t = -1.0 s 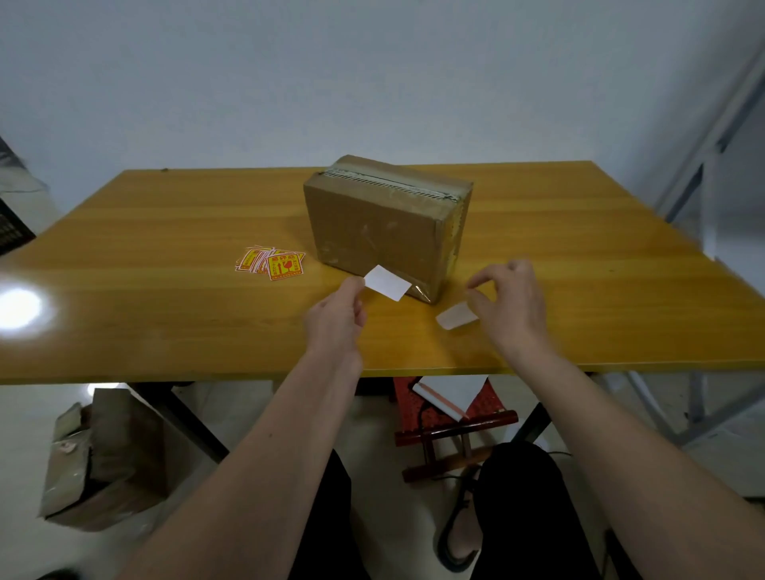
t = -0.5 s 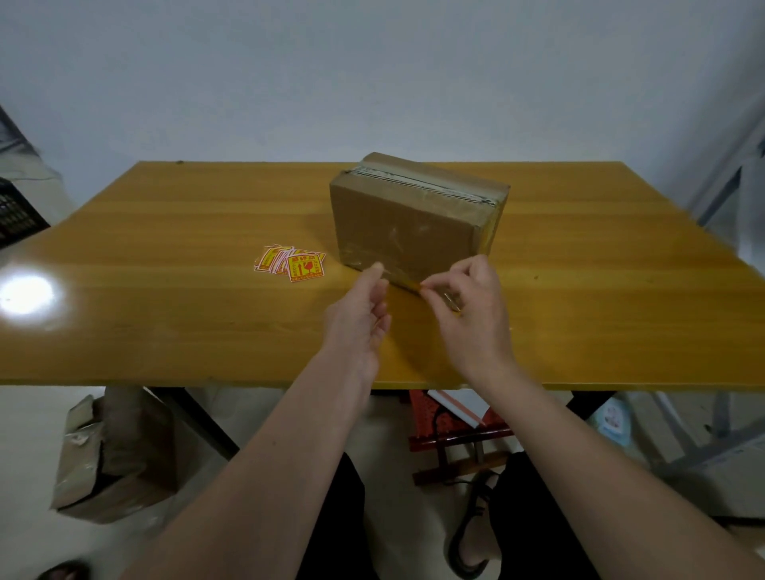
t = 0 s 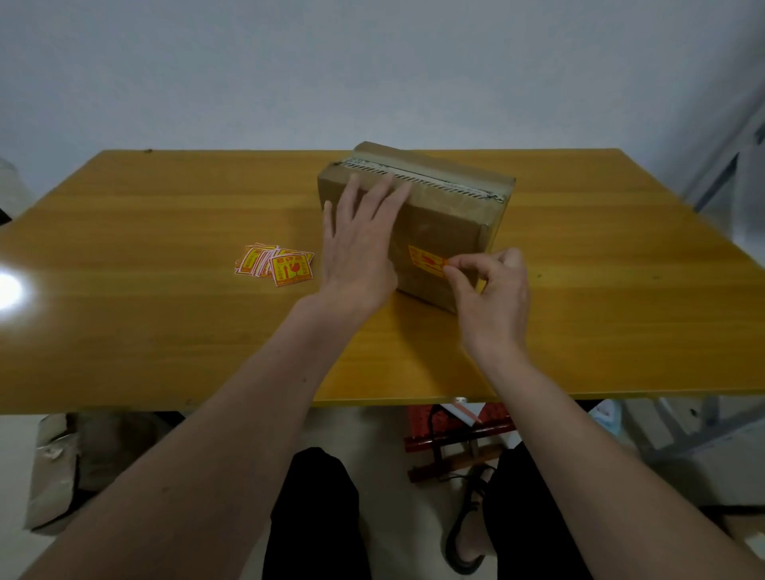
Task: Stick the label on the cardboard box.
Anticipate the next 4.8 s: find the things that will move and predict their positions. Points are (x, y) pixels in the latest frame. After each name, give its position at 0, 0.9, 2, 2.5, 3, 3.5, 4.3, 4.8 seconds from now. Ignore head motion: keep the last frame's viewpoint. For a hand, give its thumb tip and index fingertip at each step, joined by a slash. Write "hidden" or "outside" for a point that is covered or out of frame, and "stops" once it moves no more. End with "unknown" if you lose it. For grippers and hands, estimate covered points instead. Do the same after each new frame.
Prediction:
brown cardboard box: (415, 224) (420, 215) (420, 215) (420, 214) (420, 213) (420, 211) stops
red and yellow fragile label: (428, 261) (469, 245) (450, 253) (458, 247) (464, 246) (465, 245) (468, 237) (466, 233)
left hand: (375, 254)/(403, 174) (425, 259)/(414, 228) (423, 254)/(411, 233) (410, 239)/(431, 183) (458, 234)/(437, 182) (461, 240)/(437, 184) (456, 238)/(437, 177) (459, 234)/(438, 173)
right hand: (446, 262)/(445, 261) (474, 270)/(473, 263) (468, 255)/(467, 255) (470, 246)/(469, 246) (482, 245)/(476, 250) (481, 246)/(477, 247) (459, 233)/(489, 219) (457, 225)/(486, 229)

